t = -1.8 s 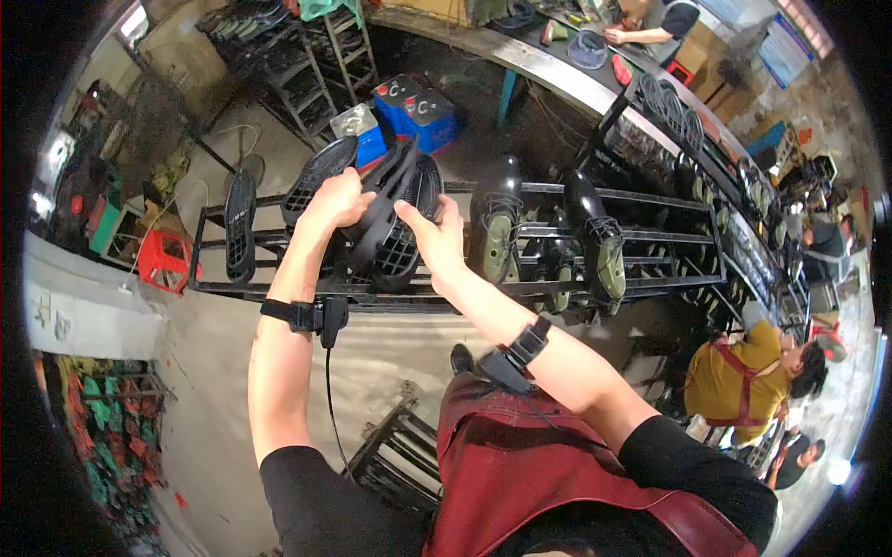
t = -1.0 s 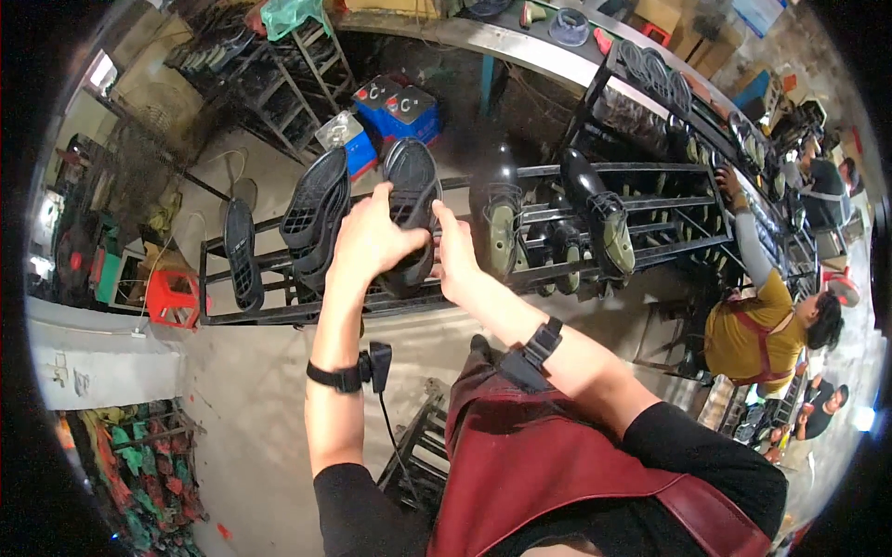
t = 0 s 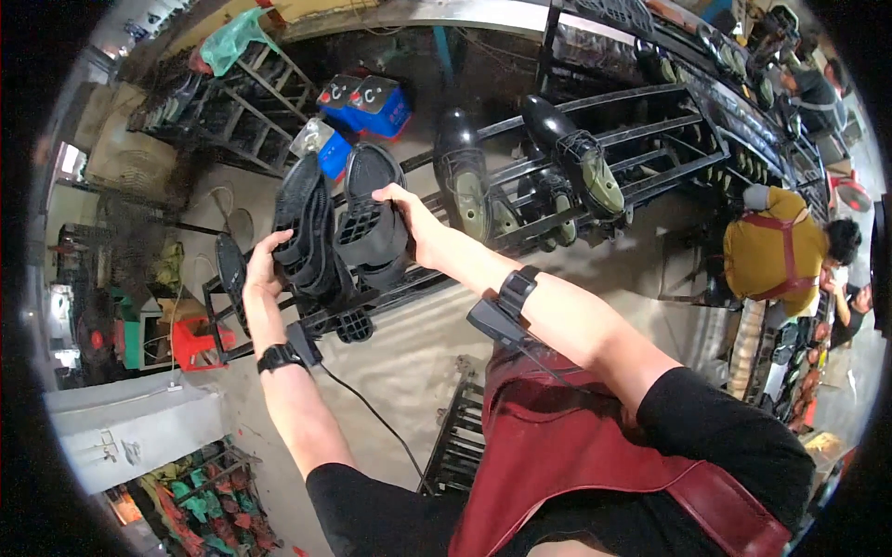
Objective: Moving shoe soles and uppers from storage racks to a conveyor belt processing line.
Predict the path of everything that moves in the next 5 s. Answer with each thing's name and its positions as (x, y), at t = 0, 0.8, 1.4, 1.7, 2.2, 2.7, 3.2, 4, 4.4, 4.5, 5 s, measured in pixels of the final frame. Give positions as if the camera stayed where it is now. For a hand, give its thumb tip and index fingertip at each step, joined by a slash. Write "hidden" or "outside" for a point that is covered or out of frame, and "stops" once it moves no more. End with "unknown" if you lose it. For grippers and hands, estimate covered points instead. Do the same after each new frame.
stack of black rubber soles: (372, 212) (711, 335) (751, 407) (759, 425) (700, 488) (666, 490) (662, 490) (701, 502) (734, 504) (734, 504) hidden
stack of black rubber soles: (307, 230) (699, 313) (768, 382) (781, 394) (736, 471) (691, 489) (719, 490) (721, 483) stops
black rubber sole: hidden hidden hidden hidden hidden hidden hidden (708, 510) (748, 508) (765, 496) (800, 435)
left hand: (287, 231)/(295, 230) (703, 352)/(680, 293) (776, 381)/(774, 369) (790, 390)/(787, 386) (754, 464)/(740, 474) (699, 503)/(696, 501) (727, 487)/(731, 492) (702, 499)/(702, 505) (732, 483)/(724, 490) (752, 472)/(741, 478) (794, 397)/(790, 404)
right hand: (379, 195)/(362, 212) (719, 338)/(703, 337) (760, 418)/(755, 406) (763, 438)/(762, 425) (697, 500)/(698, 492) (657, 507)/(662, 504) (656, 500)/(650, 505) (710, 499)/(700, 509) (752, 502)/(738, 520) (766, 501)/(752, 514) (802, 458)/(791, 458)

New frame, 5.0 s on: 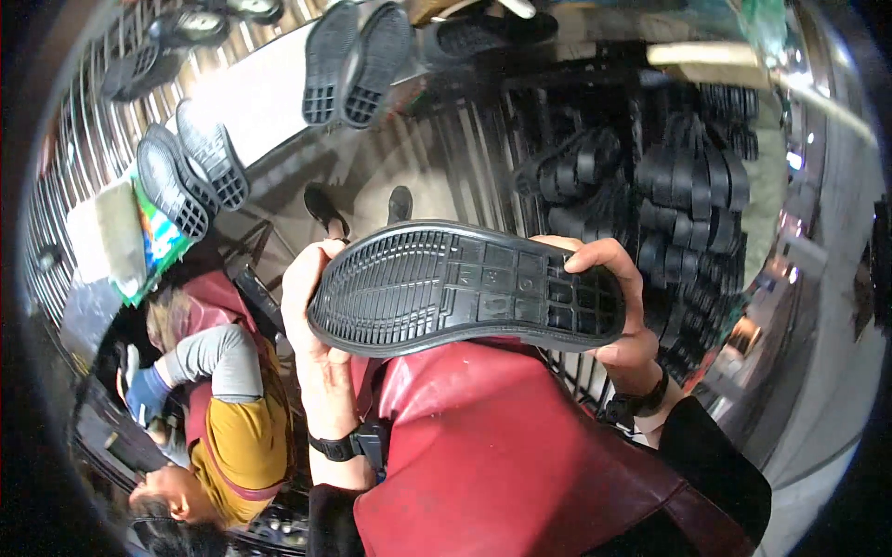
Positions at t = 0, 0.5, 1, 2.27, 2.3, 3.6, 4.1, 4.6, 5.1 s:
black rubber sole: (467, 285) (255, 310) (177, 298) outside outside outside stops
black rubber sole: hidden hidden hidden hidden hidden hidden hidden (617, 210) (427, 87)
left hand: (304, 251)/(332, 247) (180, 264)/(214, 251) (135, 266)/(164, 206) (252, 229)/(251, 207) (253, 228)/(252, 208) (267, 231)/(270, 213) (331, 161)/(342, 146) (373, 171)/(381, 157) (315, 209)/(374, 135)
right hand: (606, 361)/(570, 264) (525, 418)/(460, 269) (407, 462)/(402, 381) (253, 6)/outside (254, 7)/outside (249, 77)/(266, 58) (556, 188)/(583, 193) (590, 202)/(606, 210) (578, 268)/(579, 213)

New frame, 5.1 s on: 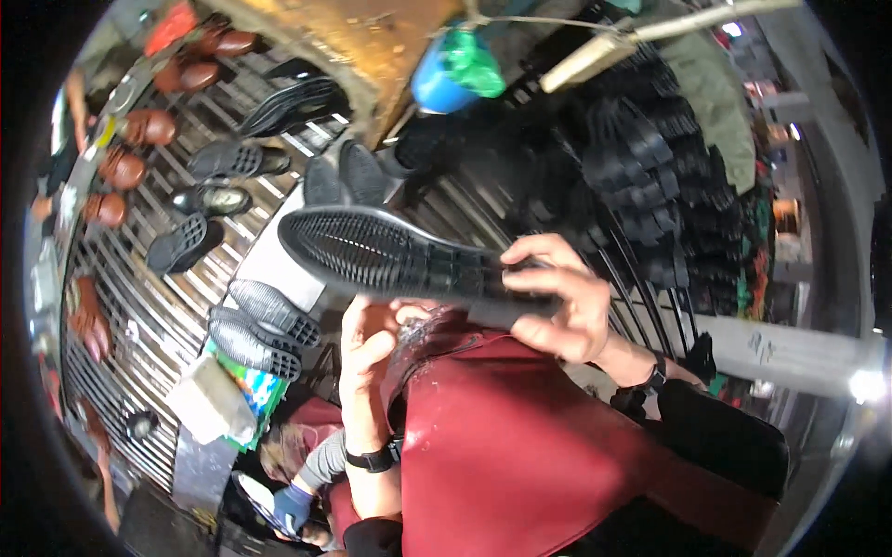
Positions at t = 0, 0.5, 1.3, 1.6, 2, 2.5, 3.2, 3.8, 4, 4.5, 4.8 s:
black rubber sole: (411, 260) (381, 279) (304, 247) (312, 239) (294, 289) (282, 339) (292, 342) (285, 327) (266, 328) (279, 317) (277, 315)
left hand: (390, 337)/(396, 283) (248, 338)/(254, 308) (185, 344)/(191, 337) (193, 332)/(194, 304) (183, 381)/(174, 358) (186, 429)/(169, 410) (196, 408)/(193, 391) (210, 414)/(197, 383) (212, 408)/(196, 376) (193, 395)/(186, 371) (200, 341)/(207, 322)
right hand: (526, 304)/(510, 281) (448, 314)/(417, 255) (349, 209)/(328, 141) (333, 244)/(309, 136) (349, 288)/(321, 229) (392, 349)/(355, 316) (392, 378)/(324, 321) (358, 371)/(282, 338) (333, 368)/(252, 352) (330, 429)/(214, 394) (270, 376)/(266, 376)

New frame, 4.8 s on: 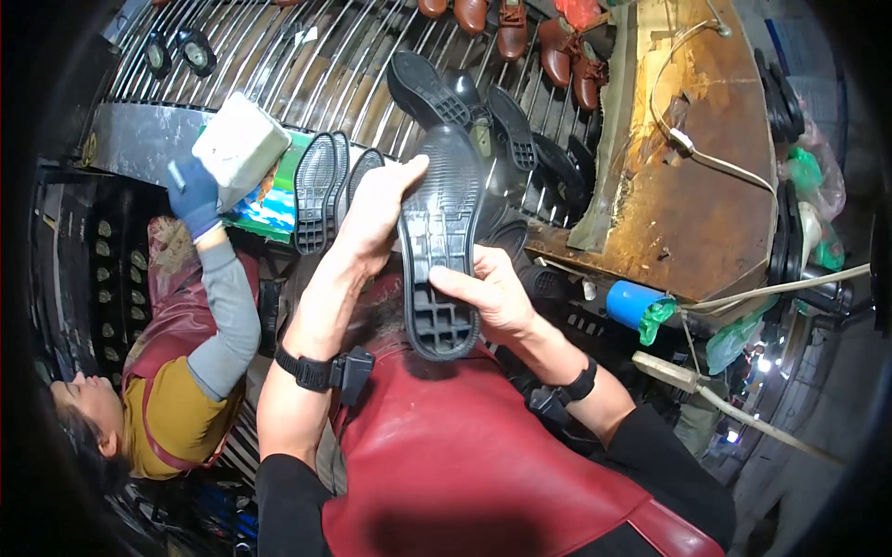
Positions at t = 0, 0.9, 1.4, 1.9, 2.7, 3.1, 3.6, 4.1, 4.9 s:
black rubber sole: (442, 240) (553, 272) (550, 331) (505, 278) (159, 195) stops
left hand: (415, 162)/(428, 166) (418, 350)/(418, 218) (402, 371)/(429, 215) (360, 308)/(385, 201) (290, 263)/(308, 246) (352, 257)/(365, 251) (359, 259)/(373, 255) (367, 259)/(381, 255) (360, 331)/(356, 312)
right hand: (441, 268)/(424, 257) (436, 347)/(468, 275) (415, 370)/(405, 289) (385, 314)/(409, 205) (372, 254)/(379, 226) (461, 285)/(462, 286) (467, 308)/(468, 311) (468, 309)/(468, 310) (428, 269)/(429, 268)

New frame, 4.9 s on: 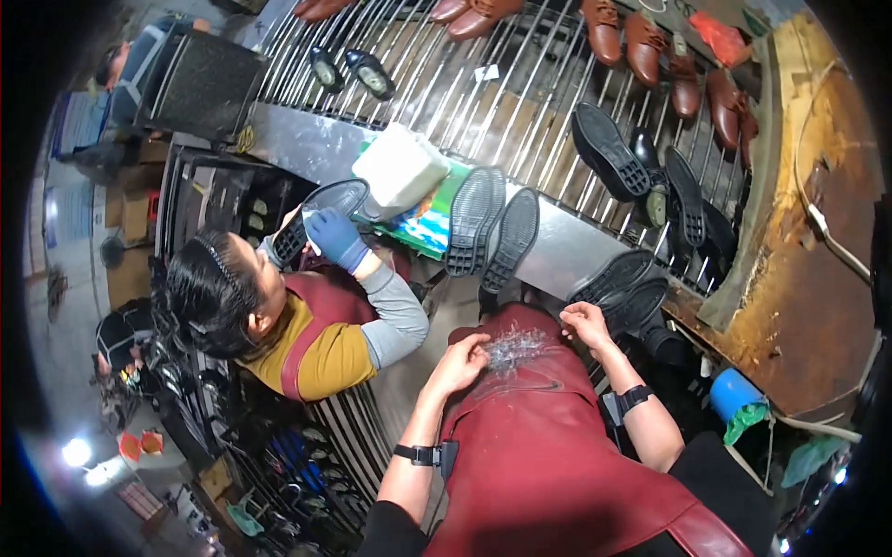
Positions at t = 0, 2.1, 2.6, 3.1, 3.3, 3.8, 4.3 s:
black shoe upper on green last: hidden (324, 470) (324, 470) (336, 457) (357, 472) (428, 437) (503, 333)
black shoe upper on green last: hidden (313, 452) (313, 452) (321, 439) (352, 455) (485, 408) (572, 356)
left hand: (484, 357)/(485, 339) (417, 479)/(416, 475) (347, 463)/(345, 466) (350, 451)/(347, 453) (380, 472)/(371, 470) (433, 458)/(420, 427) (505, 367)/(486, 316)
right hand: (562, 314)/(564, 312) (470, 367)/(472, 363) (348, 448)/(340, 436) (342, 442)/(328, 426) (377, 459)/(371, 440) (496, 428)/(516, 396) (555, 383)/(581, 357)

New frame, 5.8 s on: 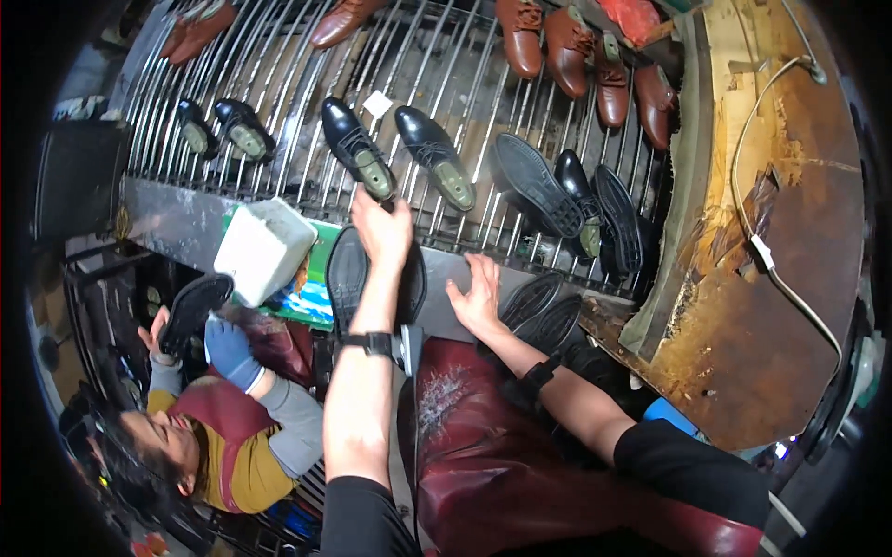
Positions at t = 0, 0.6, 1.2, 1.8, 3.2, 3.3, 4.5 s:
black shoe upper on green last: (358, 149) hidden hidden hidden hidden hidden (432, 272)
left hand: (398, 201)/(356, 184) (390, 424)/(389, 419) (383, 511)/(383, 505) (396, 554)/(395, 552) (455, 517)/(459, 507) (463, 515)/(468, 506) (511, 457)/(503, 424)
right hand: (452, 283)/(468, 254) (477, 338)/(479, 335) (342, 437)/(345, 434) (343, 538)/(342, 533) (572, 487)/(572, 487) (572, 487)/(571, 486) (573, 540)/(569, 516)

